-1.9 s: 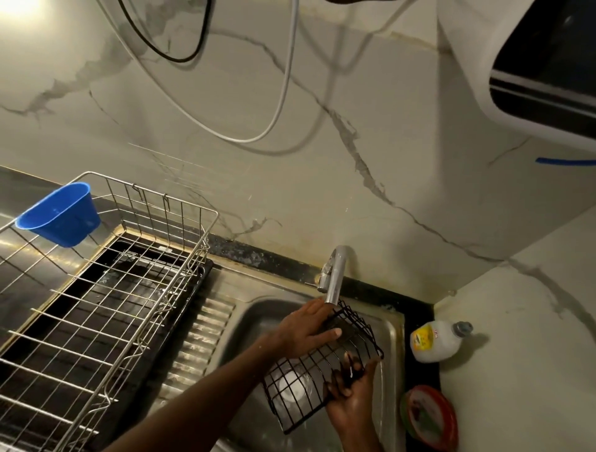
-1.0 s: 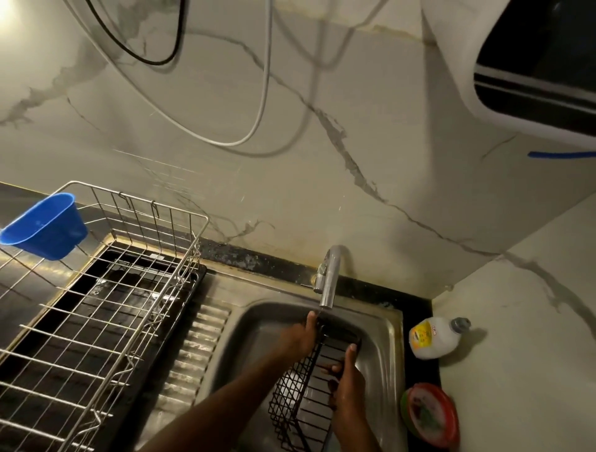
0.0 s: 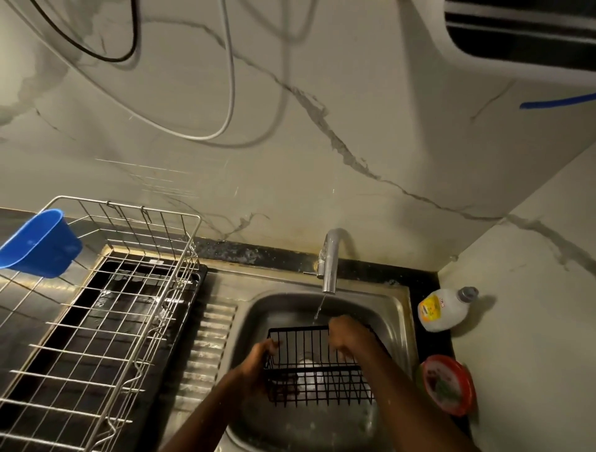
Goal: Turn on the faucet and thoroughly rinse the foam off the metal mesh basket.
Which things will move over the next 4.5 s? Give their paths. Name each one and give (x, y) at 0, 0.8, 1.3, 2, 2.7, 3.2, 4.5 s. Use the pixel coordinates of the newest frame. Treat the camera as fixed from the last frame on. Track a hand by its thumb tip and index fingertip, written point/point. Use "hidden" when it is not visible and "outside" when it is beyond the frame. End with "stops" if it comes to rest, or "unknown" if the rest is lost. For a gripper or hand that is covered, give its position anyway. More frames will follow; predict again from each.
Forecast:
black wire mesh basket: (321, 365) (324, 332) (319, 339) (344, 339) (361, 349) (349, 331) (320, 324)
left hand: (275, 352)/(283, 344) (277, 325)/(286, 318) (267, 326)/(280, 321) (303, 334)/(309, 335) (306, 306)/(328, 322) (283, 322)/(303, 323) (277, 330)/(271, 313)
right hand: (331, 340)/(333, 344) (329, 313)/(330, 314) (290, 322)/(290, 327) (368, 326)/(387, 325) (320, 326)/(316, 312) (307, 350)/(310, 356) (309, 300)/(305, 292)

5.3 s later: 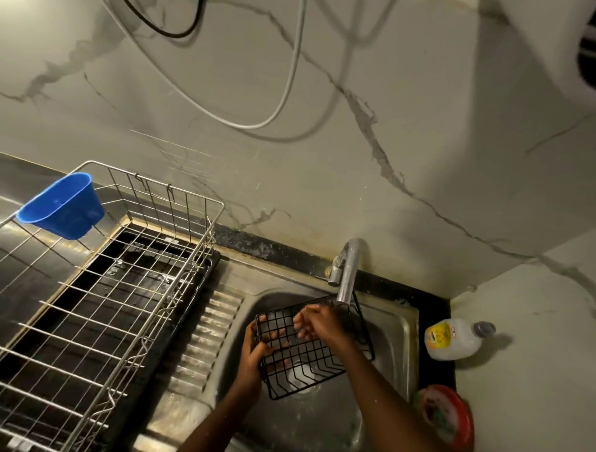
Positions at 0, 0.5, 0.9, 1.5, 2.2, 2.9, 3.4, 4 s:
black wire mesh basket: (313, 345) (304, 337) (296, 336) (291, 364) (296, 345) (307, 349) (316, 348) (320, 345)
left hand: (272, 341)/(267, 319) (267, 332)/(253, 304) (270, 343)/(251, 309) (277, 344)/(252, 333) (279, 333)/(256, 327) (260, 347)/(256, 335) (266, 348)/(273, 339) (277, 345)/(272, 330)
right hand: (308, 316)/(300, 325) (262, 350)/(254, 350) (321, 353)/(313, 338) (319, 359)/(318, 369) (310, 312)/(312, 316) (306, 312)/(301, 313) (295, 322)/(289, 322) (293, 350)/(289, 368)

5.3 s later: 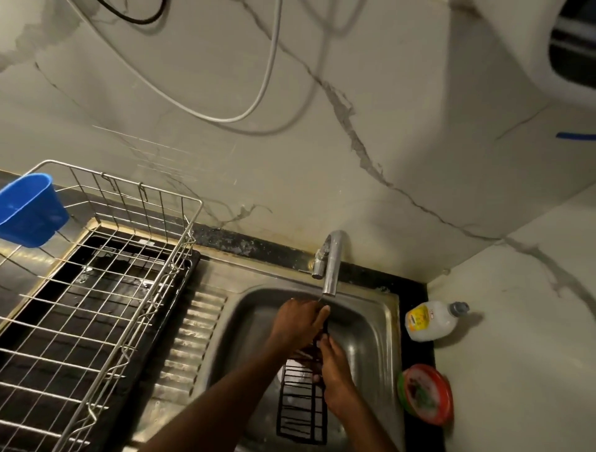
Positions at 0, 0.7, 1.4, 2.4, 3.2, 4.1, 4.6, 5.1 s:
black wire mesh basket: (304, 382) (311, 376) (301, 345) (323, 368) (314, 379) (307, 347) (331, 354) (357, 359)
left hand: (327, 306)/(324, 311) (334, 310)/(333, 310) (320, 361)/(316, 362) (336, 319)/(345, 316) (328, 312)/(322, 306) (309, 296)/(315, 295) (341, 301)/(336, 314) (314, 296)/(325, 302)
right hand: (321, 337)/(307, 335) (331, 335)/(314, 344) (316, 301)/(303, 313) (354, 323)/(337, 346) (329, 375)/(321, 381) (318, 294)/(308, 307) (382, 333)/(368, 346) (413, 369)/(402, 384)

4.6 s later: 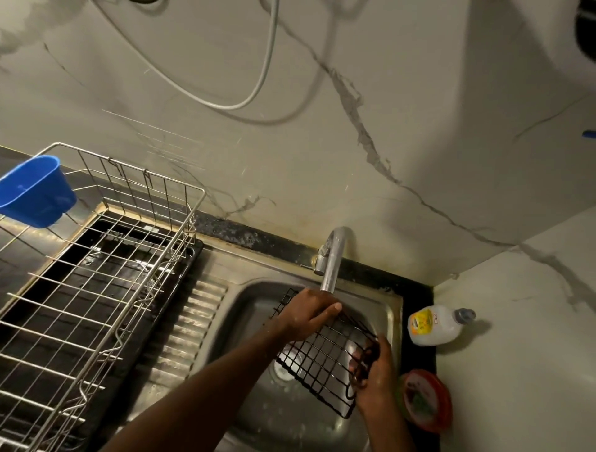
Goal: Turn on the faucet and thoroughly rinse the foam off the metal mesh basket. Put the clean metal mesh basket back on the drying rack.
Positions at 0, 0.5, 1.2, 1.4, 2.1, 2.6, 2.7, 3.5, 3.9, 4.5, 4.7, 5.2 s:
black wire mesh basket: (326, 352) (353, 360) (328, 387) (337, 376) (325, 373) (288, 345) (289, 347) (277, 334) (271, 329) (278, 329) (278, 335) (295, 374)
left hand: (340, 299)/(335, 312) (314, 292)/(324, 299) (312, 311)/(309, 331) (293, 324)/(303, 325) (266, 352)/(284, 326) (251, 352)/(256, 362) (250, 357)/(255, 359) (238, 359)/(239, 333) (234, 356)/(235, 329) (233, 356)/(236, 328) (241, 352)/(238, 331) (300, 424)/(274, 340)
right hand: (380, 335)/(365, 347) (409, 375)/(397, 389) (357, 391)/(356, 411) (329, 398)/(347, 410) (328, 347)/(330, 357) (303, 291)/(298, 292) (307, 289)/(303, 290) (302, 285)/(297, 285) (302, 267)/(298, 266) (324, 273)/(318, 262) (316, 302)/(315, 292) (285, 343)/(290, 340)

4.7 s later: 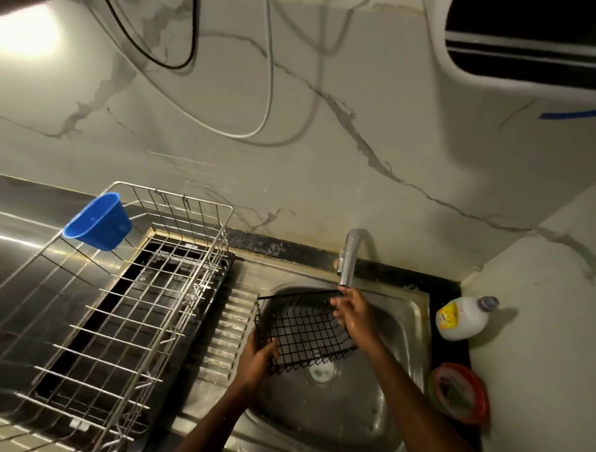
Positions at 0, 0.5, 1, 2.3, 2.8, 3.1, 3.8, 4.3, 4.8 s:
black wire mesh basket: (305, 331) (321, 360) (336, 375) (345, 356) (345, 355) (331, 381) (332, 371) (354, 345) (359, 367)
left hand: (274, 348)/(270, 329) (329, 405)/(301, 333) (293, 343)/(299, 353) (269, 314)/(271, 332) (258, 315)/(247, 337) (279, 343)/(257, 368) (281, 332)/(268, 360) (276, 320)/(282, 338) (280, 338)/(292, 343)
right hand: (338, 299)/(337, 290) (308, 330)/(314, 330) (397, 358)/(375, 360) (442, 375)/(431, 378) (466, 376)/(446, 370) (416, 381)/(405, 390) (417, 365)/(399, 371) (444, 358)/(433, 361) (463, 396)/(433, 371)

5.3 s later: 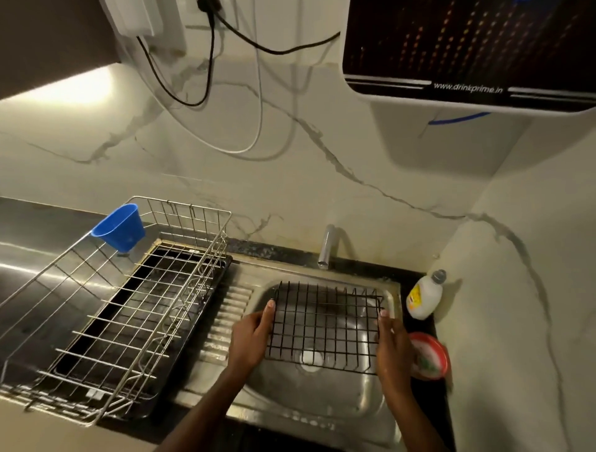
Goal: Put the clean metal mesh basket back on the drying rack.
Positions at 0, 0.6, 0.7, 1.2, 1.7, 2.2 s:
black wire mesh basket: (325, 328) (304, 327) (281, 312) (121, 270) (125, 293) (133, 300)
left hand: (271, 303)/(269, 331) (247, 317)/(254, 324) (221, 308)/(229, 310) (67, 297)/(83, 311) (83, 315)/(97, 330) (103, 325)/(91, 345)
right hand: (387, 316)/(375, 328) (358, 309)/(350, 321) (333, 290)/(329, 295) (138, 206)/(150, 204) (152, 250)/(154, 254) (149, 260)/(155, 257)

